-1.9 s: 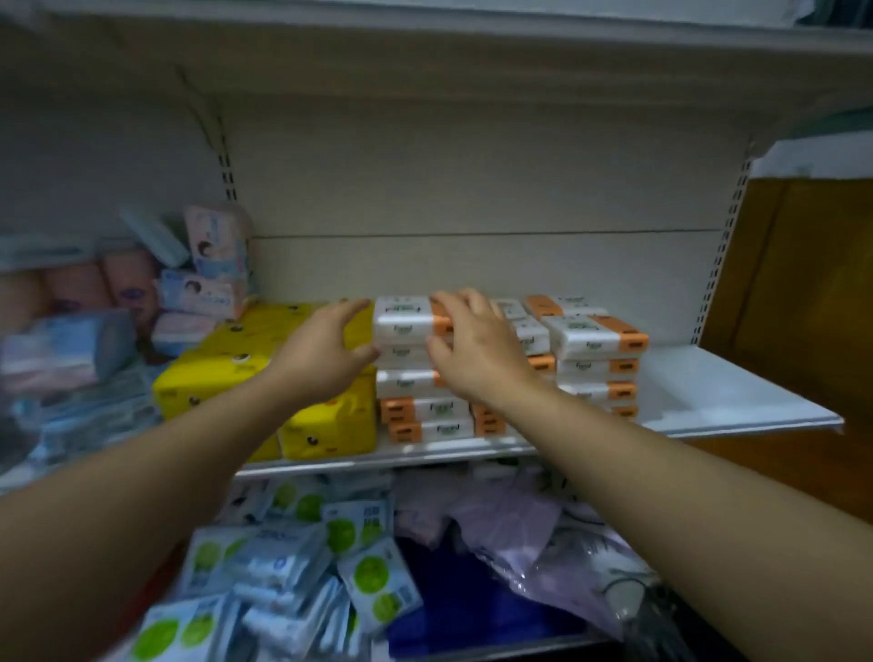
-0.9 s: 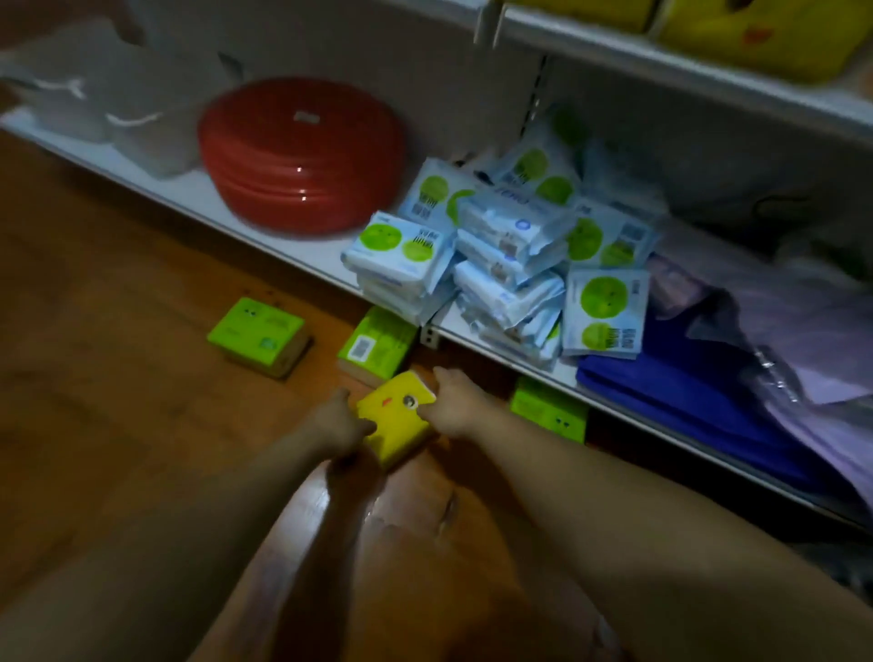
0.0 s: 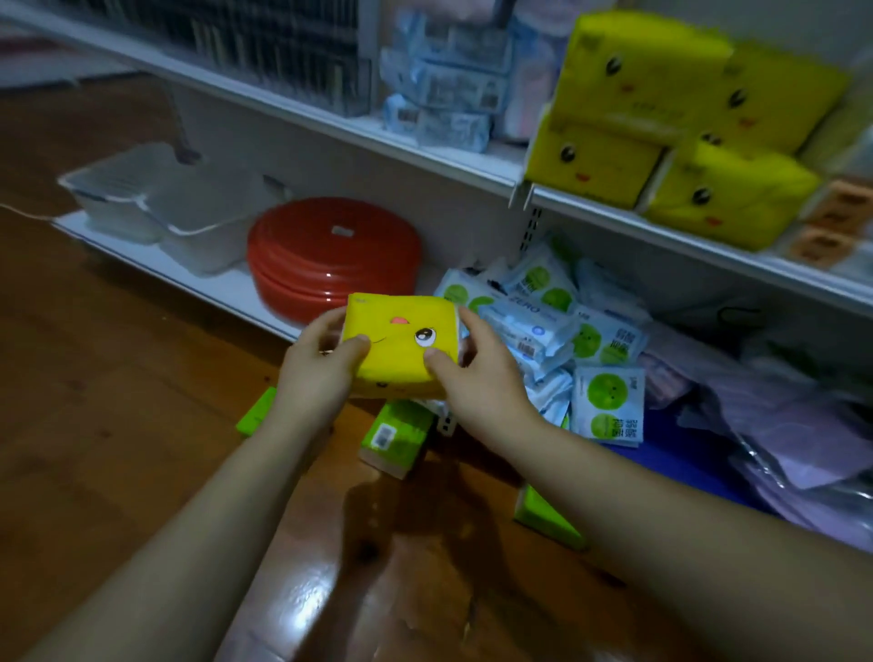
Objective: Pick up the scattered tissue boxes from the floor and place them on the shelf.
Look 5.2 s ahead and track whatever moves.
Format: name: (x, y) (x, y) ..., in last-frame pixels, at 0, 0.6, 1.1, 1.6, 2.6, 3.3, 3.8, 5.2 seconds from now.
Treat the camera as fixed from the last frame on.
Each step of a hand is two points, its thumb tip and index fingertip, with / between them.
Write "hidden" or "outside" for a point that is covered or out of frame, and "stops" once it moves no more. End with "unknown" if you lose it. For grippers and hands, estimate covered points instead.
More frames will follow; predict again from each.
yellow tissue pack with cartoon face: (400, 344) (593, 127) (802, 71) (716, 146) (753, 127) stops
green tissue pack: (548, 516) (548, 516) (548, 516) (548, 516) (548, 516) (563, 504) (563, 470) hidden
left hand: (366, 335)/(363, 302) (553, 118)/(591, 21) (869, 28)/outside (737, 91)/(746, 60) (544, 395)/(539, 338) (559, 524)/(554, 505) (538, 462)/(524, 448) unknown
right hand: (424, 344)/(452, 296) (649, 167)/(686, 78) outside outside (605, 461)/(596, 444) (565, 547)/(570, 511) (586, 503)/(585, 483) unknown

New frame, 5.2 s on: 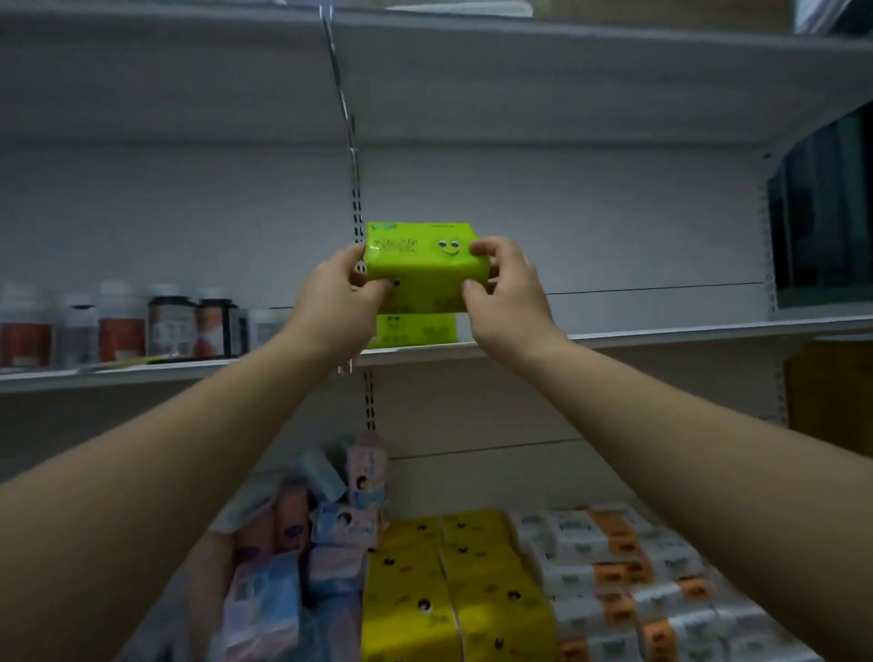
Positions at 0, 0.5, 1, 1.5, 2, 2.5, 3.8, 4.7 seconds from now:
green tissue pack: (426, 266) (406, 282) stops
green tissue pack: outside outside outside outside outside outside outside (482, 325)
left hand: (384, 274)/(389, 245) (394, 295)/(383, 277) (409, 315)/(389, 283) (379, 464)/(356, 400) outside outside outside (429, 338)/(422, 322)
right hand: (467, 278)/(466, 241) (437, 294)/(436, 265) (439, 299)/(438, 277) (424, 436)/(424, 396) outside outside outside (509, 326)/(523, 275)

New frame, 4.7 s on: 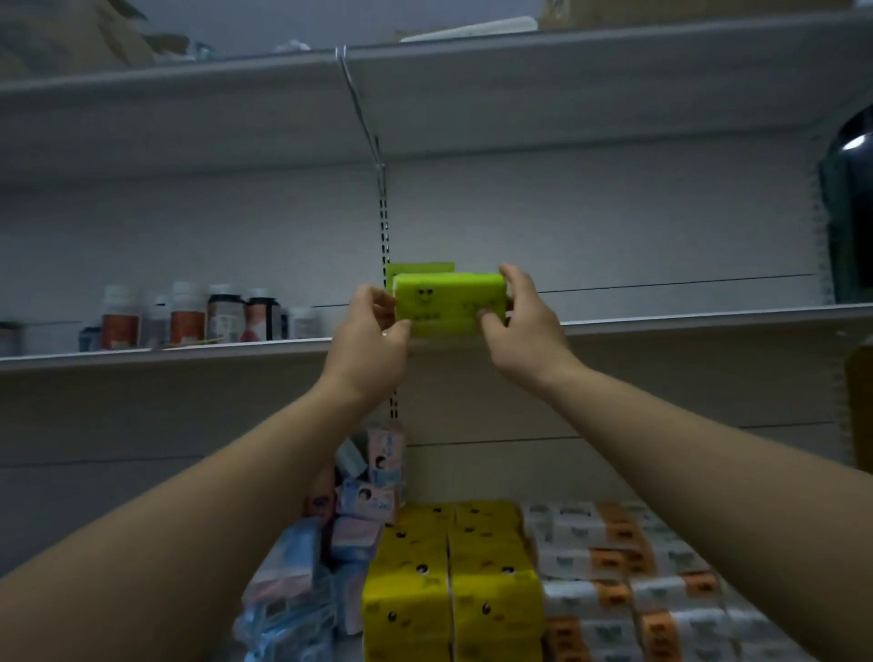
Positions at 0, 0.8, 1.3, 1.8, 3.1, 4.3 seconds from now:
green tissue pack: (449, 303) (414, 307) stops
green tissue pack: outside outside outside outside outside (417, 241)
left hand: (405, 315)/(398, 301) (402, 350)/(378, 304) (233, 596)/(218, 522) outside outside (381, 286)/(375, 248)
right hand: (480, 306)/(497, 262) (433, 336)/(438, 291) (267, 564)/(272, 512) outside outside (455, 267)/(457, 222)

